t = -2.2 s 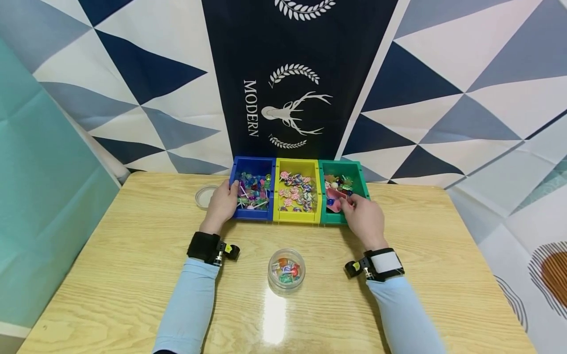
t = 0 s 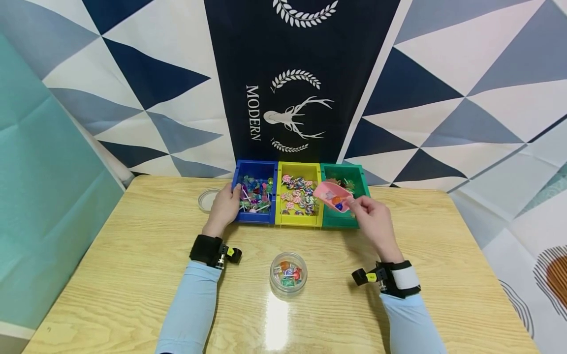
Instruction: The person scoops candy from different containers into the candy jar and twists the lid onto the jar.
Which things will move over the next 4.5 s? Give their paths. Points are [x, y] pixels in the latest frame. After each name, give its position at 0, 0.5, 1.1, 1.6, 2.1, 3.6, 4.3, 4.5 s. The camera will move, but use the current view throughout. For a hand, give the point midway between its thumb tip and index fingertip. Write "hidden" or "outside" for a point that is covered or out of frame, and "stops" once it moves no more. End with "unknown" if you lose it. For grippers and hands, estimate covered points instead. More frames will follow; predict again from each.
small pink plastic scoop: [334, 197] [311, 237] [304, 261] [302, 263] [303, 261] [351, 208] [338, 200] [335, 196]
right hand: [359, 205] [335, 234] [325, 254] [322, 257] [324, 254] [373, 209] [355, 204] [353, 202]

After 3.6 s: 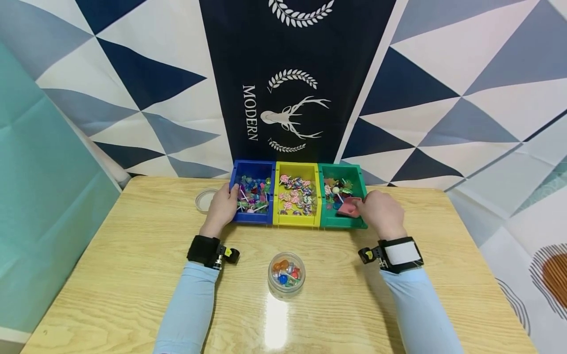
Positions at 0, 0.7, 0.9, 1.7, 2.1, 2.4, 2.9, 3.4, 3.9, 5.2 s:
small pink plastic scoop: [349, 207] [336, 200] [333, 196] [336, 200] [342, 194] [345, 193] [333, 199] [314, 236] [304, 260] [312, 223]
right hand: [371, 209] [353, 204] [350, 202] [356, 206] [364, 202] [367, 201] [358, 205] [341, 235] [326, 256] [336, 226]

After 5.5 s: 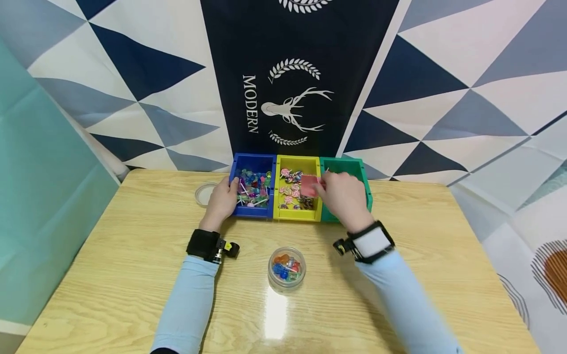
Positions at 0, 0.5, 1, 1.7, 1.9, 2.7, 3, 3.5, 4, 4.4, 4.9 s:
small pink plastic scoop: [309, 187] [306, 184] [303, 181] [297, 181] [297, 182] [293, 184] [290, 185] [287, 182] [293, 183] [297, 178] [308, 179]
right hand: [329, 189] [316, 173] [318, 178] [315, 179] [312, 180] [305, 182] [303, 183] [304, 184] [316, 184] [324, 183] [331, 185]

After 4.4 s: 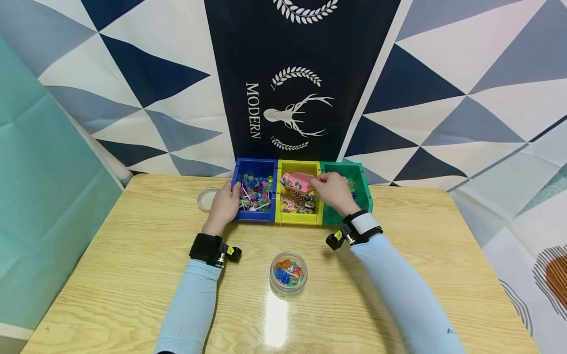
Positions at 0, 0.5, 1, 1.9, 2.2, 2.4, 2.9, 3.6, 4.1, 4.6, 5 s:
small pink plastic scoop: [299, 182] [309, 183] [317, 193] [309, 245] [304, 256] [304, 259] [303, 261] [302, 265] [312, 236] [309, 203] [300, 204]
right hand: [325, 186] [332, 188] [341, 199] [335, 239] [327, 250] [325, 253] [324, 257] [323, 261] [334, 237] [325, 199] [317, 197]

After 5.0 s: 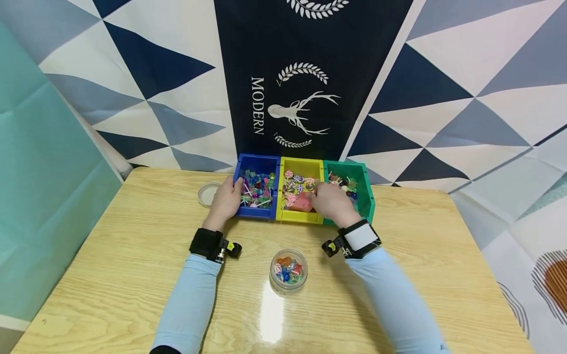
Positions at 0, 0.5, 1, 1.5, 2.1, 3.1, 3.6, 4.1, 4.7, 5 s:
small pink plastic scoop: [302, 203] [294, 198] [292, 186] [296, 184] [299, 181] [306, 182] [297, 182] [297, 182] [293, 183] [294, 187]
right hand: [319, 196] [313, 191] [311, 182] [316, 184] [318, 172] [321, 171] [313, 173] [314, 174] [310, 178] [309, 183]

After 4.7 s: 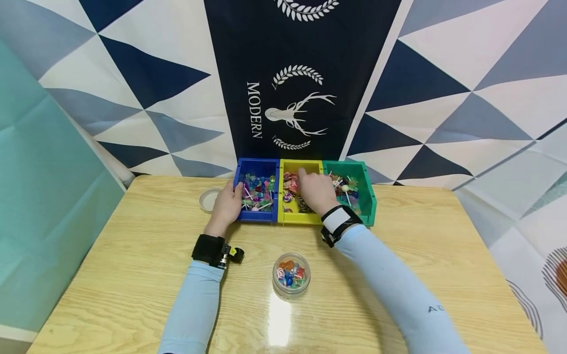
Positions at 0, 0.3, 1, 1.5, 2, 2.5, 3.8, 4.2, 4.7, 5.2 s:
small pink plastic scoop: [293, 185] [294, 188] [293, 186] [297, 187] [310, 188] [313, 211] [306, 262] stops
right hand: [310, 180] [309, 184] [311, 181] [322, 184] [336, 188] [342, 210] [328, 254] [326, 256] [324, 257] [321, 258]

